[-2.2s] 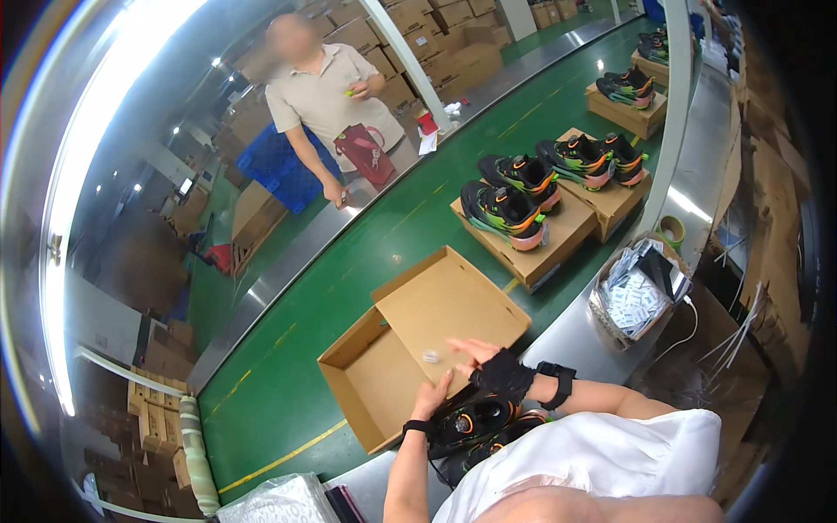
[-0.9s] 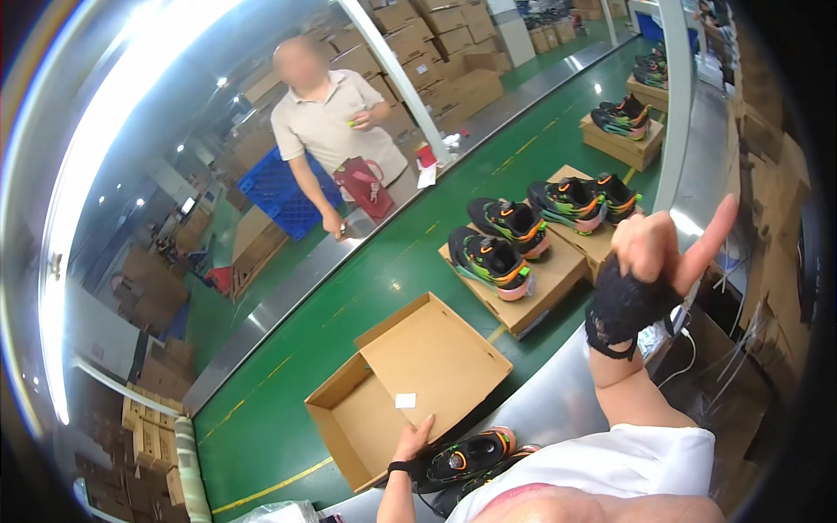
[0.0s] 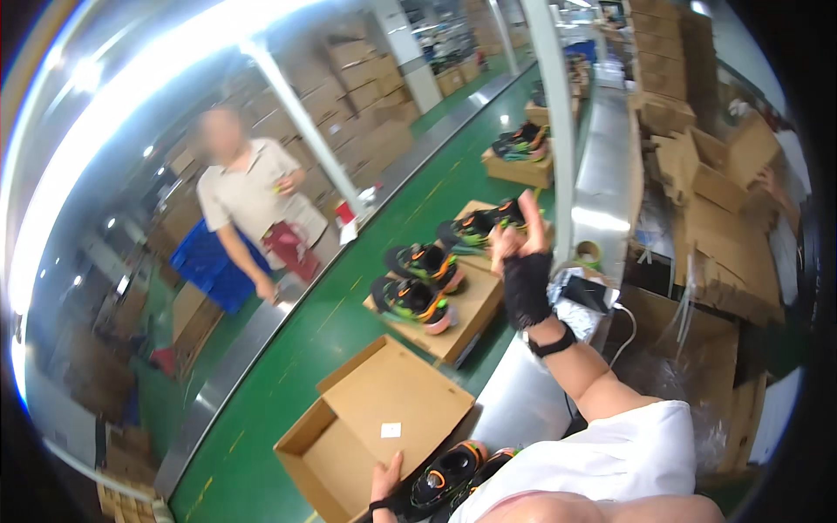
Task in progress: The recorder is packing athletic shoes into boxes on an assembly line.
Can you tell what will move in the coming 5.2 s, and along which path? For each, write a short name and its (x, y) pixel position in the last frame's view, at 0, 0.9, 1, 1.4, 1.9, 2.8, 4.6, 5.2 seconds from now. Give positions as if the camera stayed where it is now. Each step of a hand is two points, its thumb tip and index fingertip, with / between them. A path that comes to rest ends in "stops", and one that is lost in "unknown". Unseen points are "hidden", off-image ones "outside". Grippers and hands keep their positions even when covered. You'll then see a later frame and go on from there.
brown 361° kids shoebox: (370, 431) (359, 433) (353, 435) (365, 421) (402, 392) (396, 400) outside outside
brown 361° kids shoebox: (447, 314) (457, 313) (451, 318) (473, 282) (481, 293) stops
left hand: (400, 456)/(396, 459) (390, 454)/(386, 461) (386, 464)/(385, 471) (402, 445)/(401, 454) (440, 418)/(432, 428) (431, 423)/(424, 428) outside outside
right hand: (497, 236)/(529, 197) (415, 358)/(412, 354) (413, 361)/(407, 355) (452, 314)/(443, 309) (457, 369)/(464, 352) (480, 375)/(480, 371) unknown

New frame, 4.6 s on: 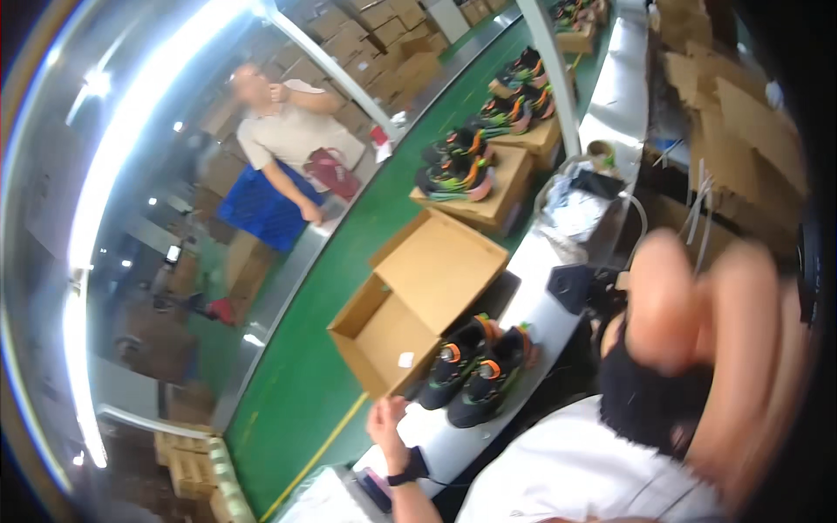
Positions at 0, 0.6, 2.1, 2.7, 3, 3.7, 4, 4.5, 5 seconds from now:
brown 361° kids shoebox: (416, 301) (416, 301) (384, 326) (332, 361) stops
black, green and orange sneaker: (455, 360) (455, 360) (455, 360) (455, 360) (455, 360) (455, 360) (455, 360) (455, 360) (367, 371)
white patterned tissue sheet: hidden hidden (287, 480) (369, 293) (397, 268) (404, 299) (404, 294) (407, 300) (391, 313)
left hand: (381, 404)/(386, 399) (389, 477)/(396, 475) (261, 491)/(267, 491) (388, 350)/(358, 335) (371, 384)/(362, 383) (343, 399)/(364, 406) (352, 395)/(362, 393) (346, 394)/(357, 391) (339, 419)/(341, 424)
right hand: (744, 403)/(746, 412) (611, 70)/(594, 43) (396, 410)/(392, 388) (414, 263)/(421, 252) (472, 213)/(485, 203) (503, 237)/(509, 231) (525, 255)/(545, 234) (531, 377)/(497, 348) (378, 360)/(396, 332)

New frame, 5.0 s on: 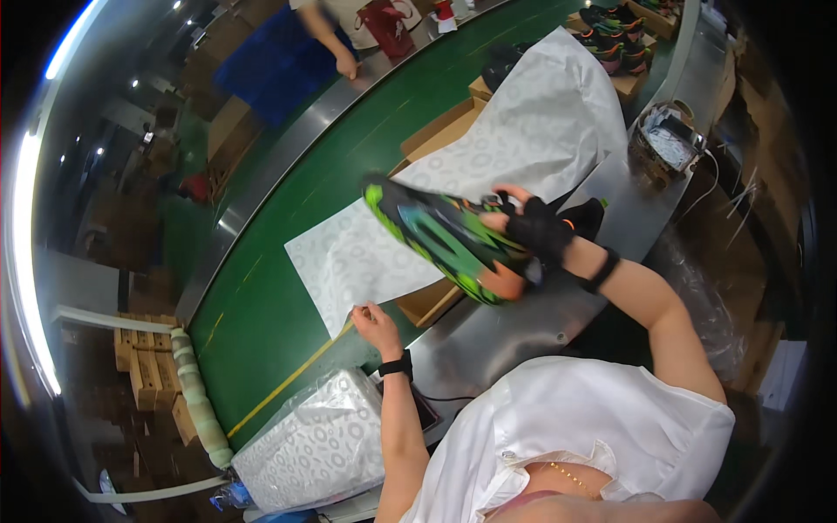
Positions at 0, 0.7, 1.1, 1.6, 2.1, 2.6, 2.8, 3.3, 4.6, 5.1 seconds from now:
brown 361° kids shoebox: (432, 298) (432, 298) (432, 298) (432, 298) (432, 298) (432, 298) (446, 222) (403, 256) (504, 235) (499, 231)
black, green and orange sneaker: (447, 241) (452, 269) (454, 282) hidden hidden hidden hidden hidden hidden hidden
black, green and orange sneaker: (579, 222) (579, 222) (579, 222) (589, 239) (561, 263) (400, 229) (424, 236) hidden hidden hidden
white patterned tissue sheet: (477, 177) (432, 182) (469, 189) (456, 208) (461, 195) (461, 195) (461, 195) hidden hidden hidden
left hand: (370, 304)/(371, 310) (425, 296)/(424, 292) (390, 232)/(418, 246) (453, 262)/(443, 247) (518, 316)/(488, 279) (398, 238)/(410, 237) (427, 243)/(441, 257) (351, 307)/(370, 305) (472, 289)/(477, 286) (447, 259)/(458, 261)
right hand: (490, 225)/(498, 197) (413, 272)/(420, 264) (476, 224)/(474, 200) (571, 250)/(584, 225) (531, 288)/(537, 277) (510, 292)/(511, 278) (498, 252)/(496, 261) (477, 274)/(451, 265) (526, 311)/(509, 300) (533, 316)/(515, 293)

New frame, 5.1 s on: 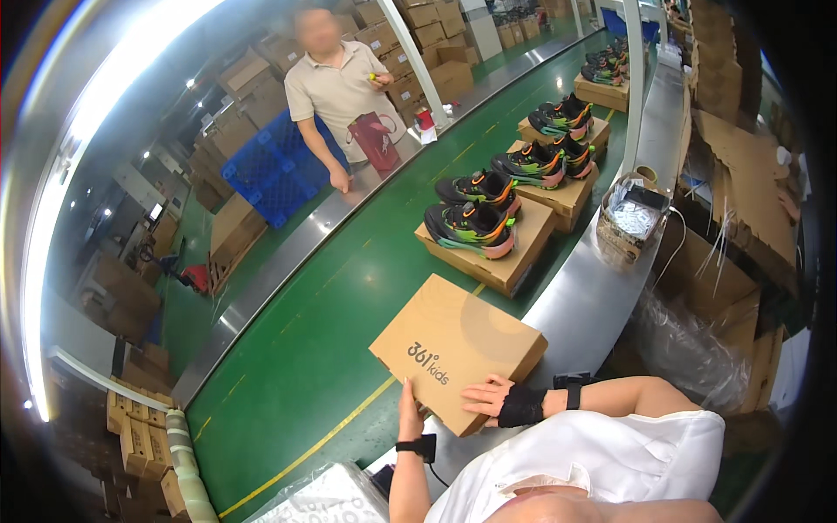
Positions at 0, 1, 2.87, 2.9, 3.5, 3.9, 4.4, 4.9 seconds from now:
brown 361° kids shoebox: (458, 350) (470, 335) hidden hidden hidden hidden hidden hidden
brown 361° kids shoebox: (497, 246) (497, 246) (497, 246) (497, 246) (521, 206) (548, 171) (544, 167) (518, 201)
black, green and orange sneaker: (468, 228) (468, 228) (490, 345) (495, 344) (517, 359) stops
black, green and orange sneaker: (477, 191) (477, 191) (522, 374) (523, 373) (563, 370) stops
left hand: (407, 381)/(420, 381) (416, 382)/(427, 374) (416, 321)/(419, 326) (431, 304)/(433, 313) (502, 244)/(464, 252) (544, 190)/(508, 192) (508, 246)/(478, 230) (501, 261)/(473, 257)
right hand: (489, 424)/(467, 407) (535, 349)/(529, 312) (548, 341)/(551, 337) (551, 345)/(554, 340) (573, 260)/(560, 237) (575, 218)/(561, 197) (589, 182)/(583, 171) (622, 211)/(622, 198)

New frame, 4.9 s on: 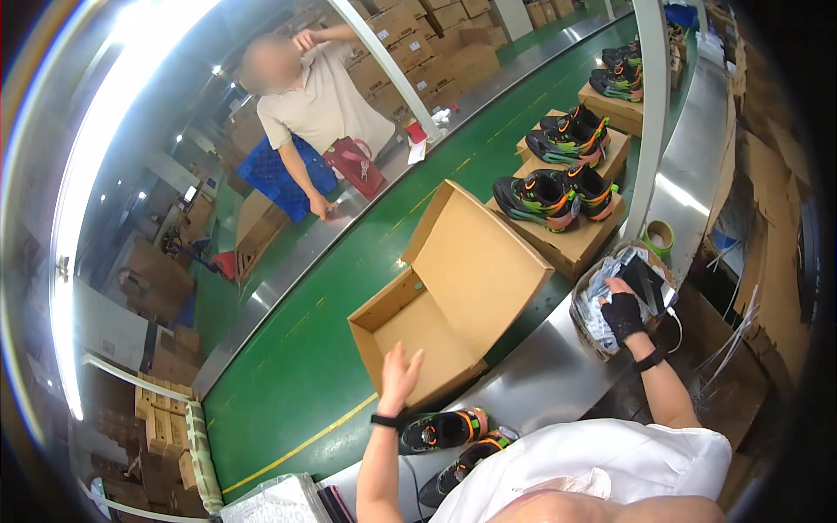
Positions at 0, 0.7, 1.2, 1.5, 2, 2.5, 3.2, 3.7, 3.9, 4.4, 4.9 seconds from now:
brown 361° kids shoebox: (445, 298) (454, 311) (436, 321) (444, 316) (424, 330) (425, 330) (418, 386) stops
white patterned tissue sheet: hidden hidden hidden hidden hidden (278, 504) (279, 428) (406, 312) (411, 318) (438, 310) (406, 329)
small white desiccant packet: hidden (553, 287) (395, 365) (395, 365) (395, 365) (395, 365) hidden hidden hidden hidden hidden
left hand: (422, 354)/(400, 342) (480, 352)/(460, 347) (333, 400)/(337, 397) (294, 471)/(301, 476) (304, 505)/(306, 508) (289, 505)/(291, 508) (287, 398)/(290, 391) (370, 413)/(346, 398) (339, 423)/(330, 424) (347, 410)/(354, 407) (352, 410)/(352, 404)
right hand: (603, 301)/(608, 282) (567, 301)/(567, 288) (438, 382)/(434, 366) (424, 398)/(421, 383) (416, 416)/(411, 412) (409, 422)/(404, 416) (358, 420)/(365, 405) (548, 233)/(571, 225) (565, 228)/(586, 223) (559, 311)/(561, 304) (465, 469)/(472, 469)

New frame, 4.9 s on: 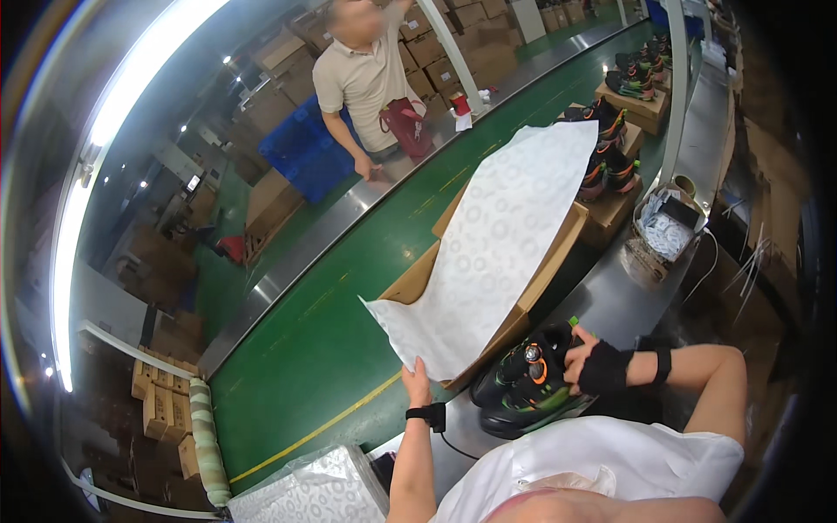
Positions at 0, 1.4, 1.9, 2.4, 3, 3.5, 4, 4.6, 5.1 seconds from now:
brown 361° kids shoebox: (497, 307) (497, 307) (497, 307) (497, 307) (468, 294) (422, 332) (457, 323) (530, 338) (529, 334)
black, green and orange sneaker: (527, 366) (459, 367) (459, 367) (459, 367) (459, 367) hidden hidden hidden hidden
black, green and orange sneaker: (526, 412) (526, 412) (537, 362) (457, 330) (450, 327) hidden hidden hidden hidden
white patterned tissue sheet: (490, 255) (470, 289) (479, 264) (479, 264) (479, 264) hidden hidden hidden hidden
left hand: (417, 359)/(414, 355) (476, 359)/(460, 340) (536, 385)/(514, 350) (467, 354)/(459, 339) (448, 320)/(451, 338) (400, 377)/(407, 380) (415, 367)/(432, 358) (480, 360)/(483, 358) (478, 363)/(479, 359)
right hand: (573, 384)/(581, 381) (533, 313)/(547, 308) (581, 321)/(583, 319) (545, 316)/(541, 318) (513, 329)/(513, 337) (502, 337)/(478, 332) (512, 341)/(492, 330) (594, 378)/(581, 364) (597, 356)/(582, 348)

